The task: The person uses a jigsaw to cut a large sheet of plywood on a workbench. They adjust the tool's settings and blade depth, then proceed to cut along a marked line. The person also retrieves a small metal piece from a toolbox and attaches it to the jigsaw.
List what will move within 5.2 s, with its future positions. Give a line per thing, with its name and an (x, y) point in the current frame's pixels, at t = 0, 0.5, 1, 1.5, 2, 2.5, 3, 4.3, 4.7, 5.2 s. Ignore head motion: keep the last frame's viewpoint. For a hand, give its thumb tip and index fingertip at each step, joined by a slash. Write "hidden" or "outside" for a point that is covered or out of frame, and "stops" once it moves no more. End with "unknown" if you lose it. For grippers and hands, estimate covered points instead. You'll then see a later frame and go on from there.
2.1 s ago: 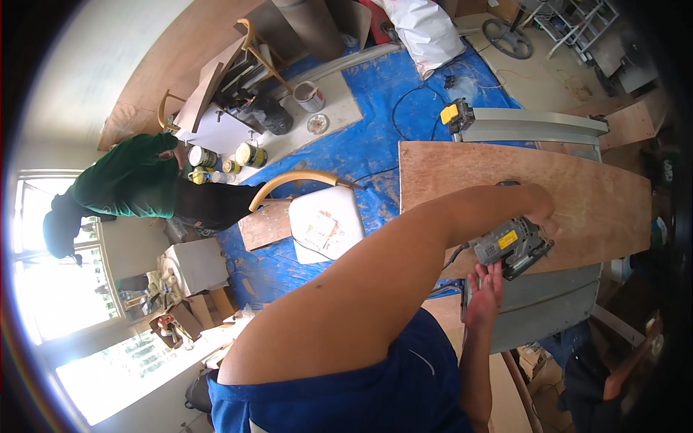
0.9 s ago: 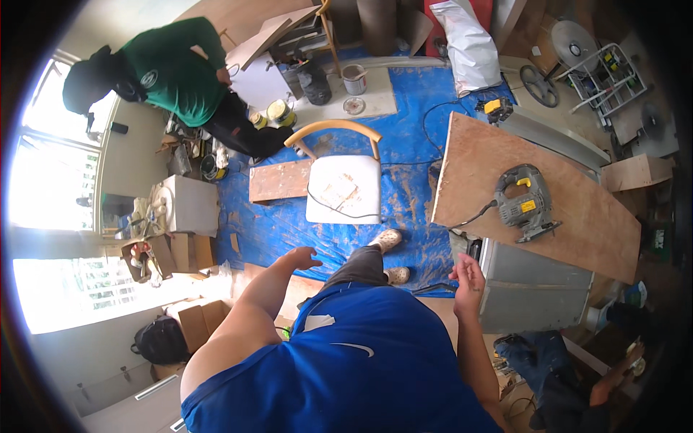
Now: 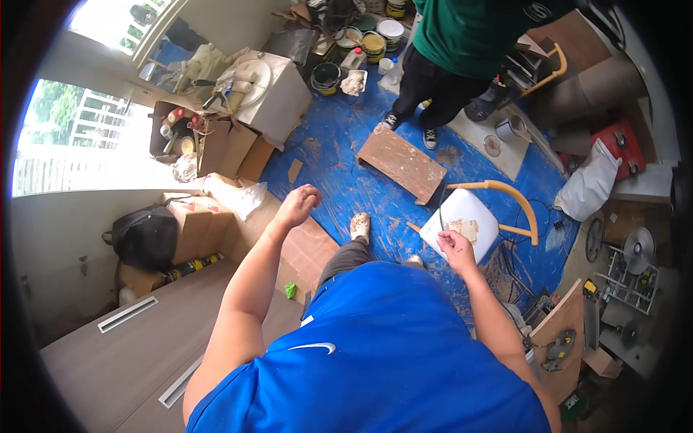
large curved triangular plywood piece: (478, 29) (478, 29) (478, 29) (478, 29) (478, 29) (471, 30) (508, 38) (521, 54) (519, 59) (521, 47)
dark gray Lotus toolbox: hidden hidden hidden hidden (466, 7) (466, 7) (466, 7) (466, 7) (466, 7) (452, 18)
left hand: (315, 201)/(318, 203) (246, 201)/(240, 196) (250, 178)/(248, 179) (266, 65)/(264, 70) (394, 22)/(389, 33) (441, 26)/(429, 40) (491, 25)/(477, 26) (489, 32)/(488, 52) (489, 38)/(481, 45) (431, 16)/(414, 11)
right hand: (439, 240)/(439, 235) (402, 165)/(406, 166) (379, 74)/(386, 78) (426, 58)/(428, 66) (490, 47)/(496, 60) (494, 45)/(493, 49) (521, 75)/(520, 78) (535, 90)/(529, 90) (532, 91)/(526, 91) (517, 70)/(514, 80)

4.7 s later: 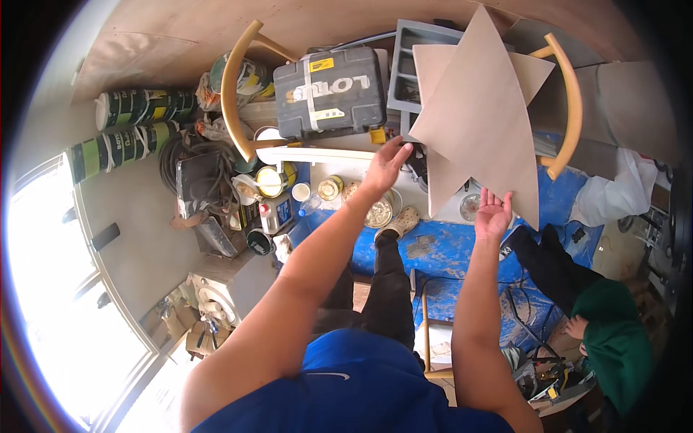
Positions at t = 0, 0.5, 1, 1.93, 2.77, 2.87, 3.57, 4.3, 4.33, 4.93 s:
dark gray Lotus toolbox: (328, 92) (328, 95) (322, 91) (313, 100) (297, 90) (295, 90) (279, 86) (273, 85) stops
left hand: (403, 142)/(399, 140) (298, 117)/(274, 120) (304, 105)/(279, 112) (265, 81)/(262, 56) (266, 76)/(264, 49) stops
right hand: (512, 193)/(503, 182) (473, 201)/(473, 199) (367, 102)/(394, 111) (394, 64)/(398, 71) (350, 109)/(355, 105) (345, 107)/(348, 104) (340, 85)/(343, 84) (326, 85)/(333, 85) (327, 85)/(334, 85) (322, 82)/(328, 81)

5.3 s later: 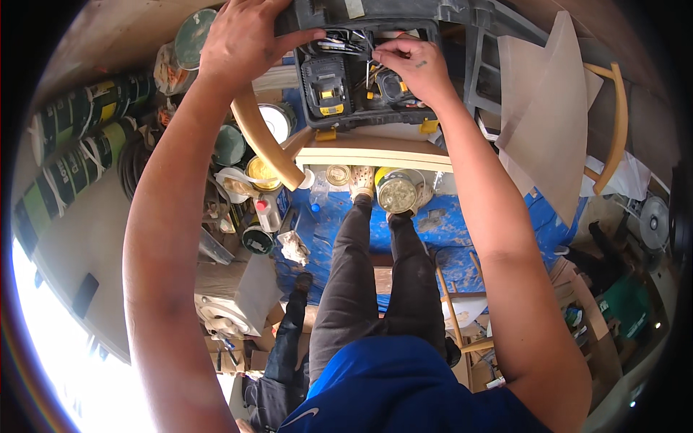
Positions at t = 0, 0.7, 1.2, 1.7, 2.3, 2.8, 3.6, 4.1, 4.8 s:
dark gray Lotus toolbox: (370, 67) (392, 72) (423, 108) stops
small silver hex key: (372, 58) hidden hidden hidden hidden hidden hidden (530, 365) (529, 370)
left hand: (313, 39)/outside (304, 95)/(313, 72) (379, 193)/(395, 167) (340, 186)/(349, 158) (440, 309)/(448, 297) (451, 388)/(457, 384) (540, 373)/(545, 368) (541, 369)/(544, 362) (541, 370)/(545, 362)
right hand: (375, 56)/(376, 51) (423, 303)/(426, 301) (441, 326)/(441, 326) (386, 367)/(386, 362) (370, 368)/(371, 366) (420, 386)/(421, 383) (497, 384)/(496, 383) (529, 366)/(528, 364) (527, 372)/(527, 370)

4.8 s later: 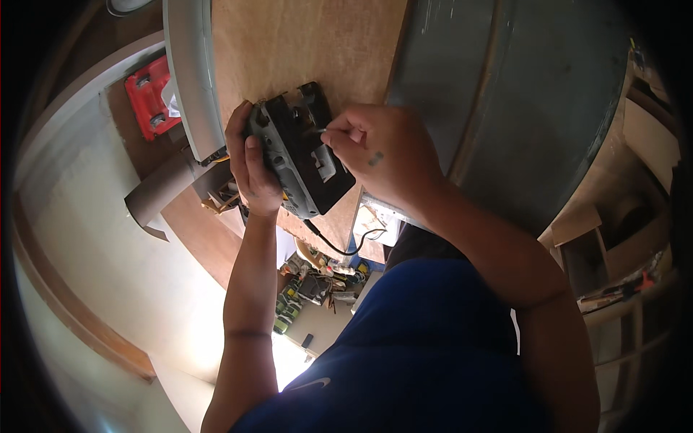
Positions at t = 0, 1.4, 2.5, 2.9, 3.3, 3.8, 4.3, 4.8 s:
gray and yellow corded jigsaw: (295, 154) (292, 151) (300, 137) (280, 180) stops
small silver hex key: (322, 131) (320, 165) hidden hidden (332, 290) hidden hidden hidden
left hand: (246, 138)/(248, 106) (246, 141)/(249, 106) (261, 133)/(229, 120) (326, 297)/(310, 291) (389, 325)/(382, 320) (364, 329)/(358, 324) (342, 298)/(339, 295) (320, 282)/(319, 279)
right hand: (329, 141)/(335, 139) (332, 178)/(326, 165) (452, 201)/(451, 195) (363, 298)/(359, 297) (330, 290)/(329, 288) (337, 264)/(337, 261) (331, 272)/(333, 268) (328, 268)/(331, 268)

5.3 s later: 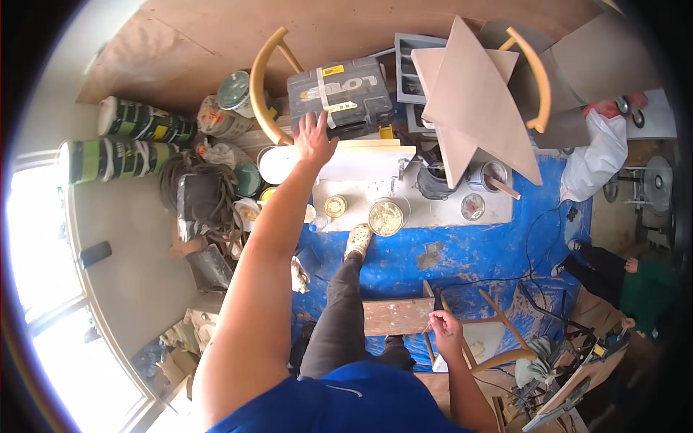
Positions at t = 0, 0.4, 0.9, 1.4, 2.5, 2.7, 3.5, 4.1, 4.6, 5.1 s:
dark gray Lotus toolbox: (339, 97) (332, 85) (318, 84) (306, 81) (311, 82) (323, 82) (351, 103) (351, 103) hidden hidden
small dark hex key: hidden hidden hidden hidden (337, 71) (355, 81) (439, 342) (451, 422) outside outside
left hand: (334, 140)/(324, 113) (326, 93)/(334, 71) (311, 62)/(308, 41) (307, 60)/(304, 45) (310, 61)/(305, 45) (305, 63)/(304, 45) (369, 161)/(366, 159) (440, 379)/(443, 373) (496, 397)/(498, 392) (568, 397)/(572, 392)
right hand: (432, 319)/(430, 318) (408, 298)/(407, 297) (377, 148)/(375, 145) (359, 78)/(358, 77) (340, 64)/(337, 62) (361, 72)/(357, 69) (406, 384)/(407, 380) (448, 425)/(448, 420) outside outside/(496, 432)

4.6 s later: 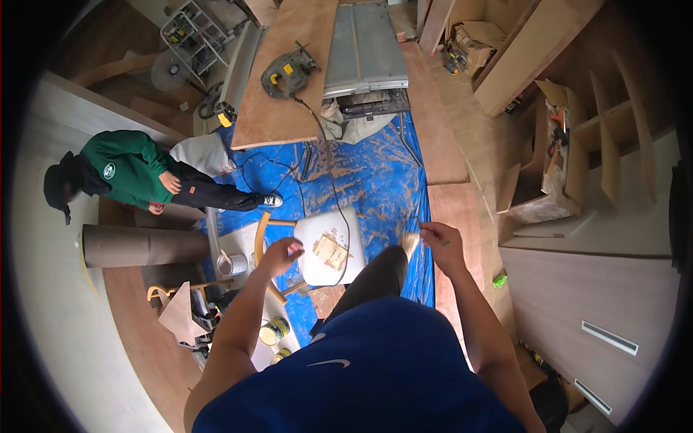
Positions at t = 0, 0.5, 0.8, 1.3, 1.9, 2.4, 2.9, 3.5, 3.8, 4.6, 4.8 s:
gray and yellow corded jigsaw: (288, 74) (288, 74) (296, 74) (297, 57) (295, 55) (293, 56) (292, 55) (299, 55) (299, 65) (301, 70) (302, 70)
small dark hex key: (419, 225) (414, 144) (354, 69) (308, 40) (308, 46) (303, 52) (309, 53) (317, 53) (321, 54) (329, 56) (329, 55)
left hand: (301, 251)/(300, 246) (287, 94)/(283, 90) (285, 59)/(281, 56) (284, 49)/(284, 52) (280, 48)/(279, 56) (280, 48)/(279, 57) (279, 48)/(279, 55) (288, 50)/(288, 49) (297, 55)/(294, 51) stops
right hand: (423, 232)/(421, 228) (419, 148)/(415, 148) (362, 71)/(358, 73) (310, 40)/(308, 42) (310, 45)/(310, 48) (305, 51)/(306, 53) (301, 50)/(303, 45) (311, 50)/(310, 47) (320, 55)/(320, 56) (330, 60)/(333, 61) (330, 60)/(333, 60)

